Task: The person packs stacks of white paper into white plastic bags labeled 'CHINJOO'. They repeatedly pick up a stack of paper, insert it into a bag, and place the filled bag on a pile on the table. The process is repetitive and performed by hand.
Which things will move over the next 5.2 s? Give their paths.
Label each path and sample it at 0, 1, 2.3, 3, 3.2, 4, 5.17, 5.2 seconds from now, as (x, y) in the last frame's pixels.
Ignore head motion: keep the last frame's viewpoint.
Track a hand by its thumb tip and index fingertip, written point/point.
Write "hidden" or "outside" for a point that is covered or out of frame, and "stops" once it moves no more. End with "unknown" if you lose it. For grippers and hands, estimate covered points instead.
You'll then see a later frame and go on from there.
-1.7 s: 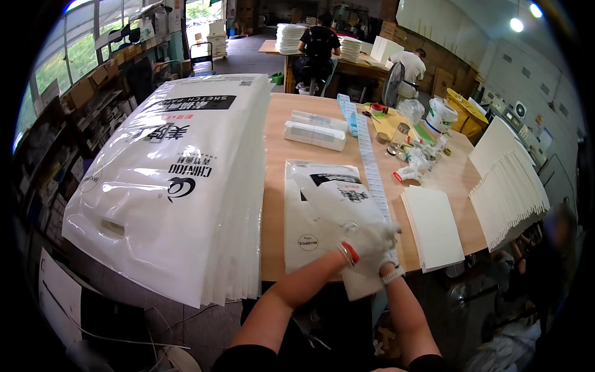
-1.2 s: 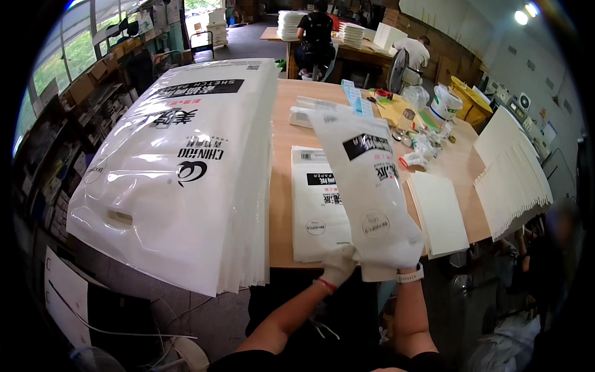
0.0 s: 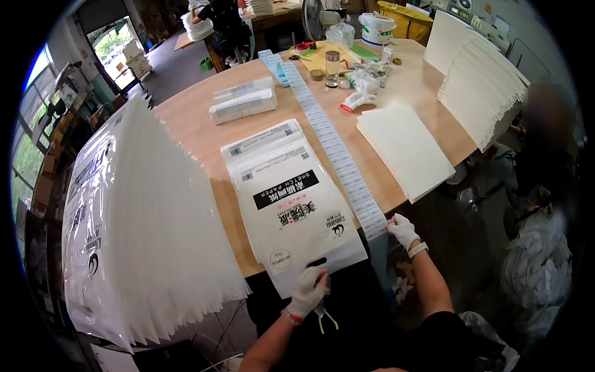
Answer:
white CHINJOO plastic bag: (297, 219) (287, 213) (296, 214) (286, 218) (159, 226) (84, 235) stops
stack of white paper: (405, 149) (405, 149) (405, 149) (405, 149) (405, 149) (405, 149) (375, 207) (371, 211)
small white label sticker: hidden (265, 185) (248, 184) hidden hidden hidden hidden hidden
left hand: (324, 278)/(322, 270) (285, 290)/(280, 286) (287, 296)/(290, 296) (287, 296)/(286, 281) (129, 361)/(115, 332) (234, 323)/(237, 318) (357, 266)/(353, 244) (342, 256)/(336, 239)
right hand: (388, 226)/(391, 226) (269, 182)/(268, 182) (248, 182)/(252, 178) (331, 237)/(328, 225) (256, 217)/(248, 208) (363, 200)/(365, 196) (374, 243)/(374, 236) (377, 242)/(376, 235)

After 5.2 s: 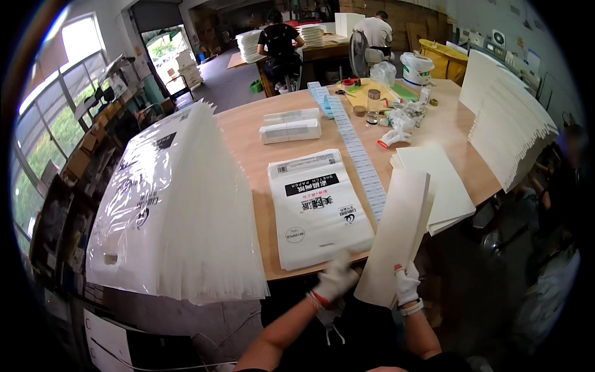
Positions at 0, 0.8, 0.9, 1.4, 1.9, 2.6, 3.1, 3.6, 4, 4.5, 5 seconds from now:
white CHINJOO plastic bag: (319, 206) (296, 204) (297, 209) (326, 176) (324, 230) (324, 235) (324, 235) (324, 235) (324, 237) (330, 240) (330, 239)
stack of white paper: (395, 237) (361, 259) (356, 252) (352, 236) hidden hidden hidden hidden hidden hidden hidden
small white label sticker: hidden hidden hidden hidden hidden hidden (403, 241) (403, 236) (298, 197) (291, 198) (291, 197)
left hand: (362, 275)/(359, 260) (331, 198)/(329, 199) (347, 210)/(344, 207) (327, 249)/(323, 240) (339, 289)/(343, 287) (300, 312)/(291, 305) (384, 240)/(380, 244) (386, 243)/(386, 247) (304, 298)/(294, 290) (302, 303)/(301, 305) (303, 303)/(305, 307)
right hand: (396, 267)/(397, 261) (368, 269)/(377, 270) (359, 255)/(365, 249) (349, 222)/(352, 207) (341, 281)/(339, 270) (401, 263)/(404, 268) (408, 242)/(406, 241) (407, 236)/(406, 233) (302, 194)/(303, 196) (295, 192)/(295, 194) (293, 193)/(294, 194)

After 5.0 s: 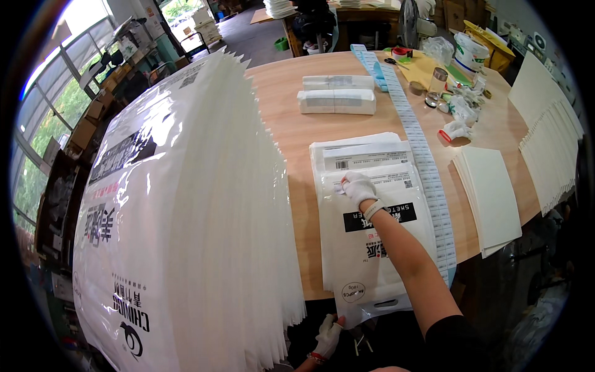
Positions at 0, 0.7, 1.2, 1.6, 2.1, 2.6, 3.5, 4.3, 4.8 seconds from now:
white CHINJOO plastic bag: (379, 244) (385, 242) (200, 257) (110, 222) (114, 237) stops
white CHINJOO plastic bag: (367, 159) (367, 159) (367, 159) (367, 159) (367, 159) (367, 159) (367, 159) (380, 221) (422, 210)
stack of white paper: (488, 197) (488, 197) (488, 197) (488, 197) (488, 197) (488, 197) (462, 256) (427, 280) (418, 267)
left hand: (342, 318)/(341, 319) (366, 296)/(369, 279) unknown
right hand: (344, 183)/(344, 184) (417, 237)/(420, 234) (377, 244)/(357, 215) (139, 246)/(148, 230) (470, 244)/(474, 236) (491, 237)/(495, 241) (456, 302)/(461, 290) (436, 308)/(443, 302) (432, 282)/(438, 281)

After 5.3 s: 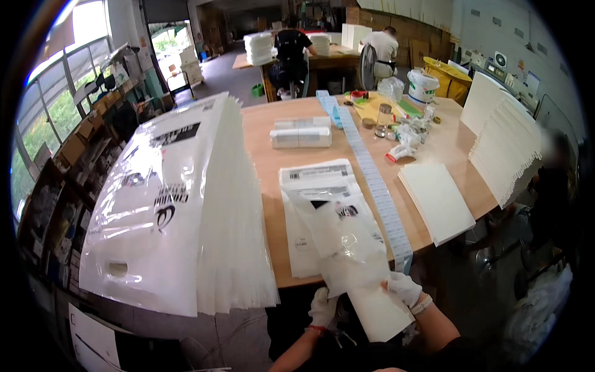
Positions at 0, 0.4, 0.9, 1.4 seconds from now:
stack of white paper: (372, 293) (359, 287) hidden hidden
left hand: (337, 293)/(335, 291) (338, 295)/(338, 292) (347, 302)/(344, 296) (333, 303)/(330, 298)
right hand: (381, 282)/(378, 281) (360, 272)/(365, 266) (360, 293)/(359, 280) (344, 287)/(340, 281)

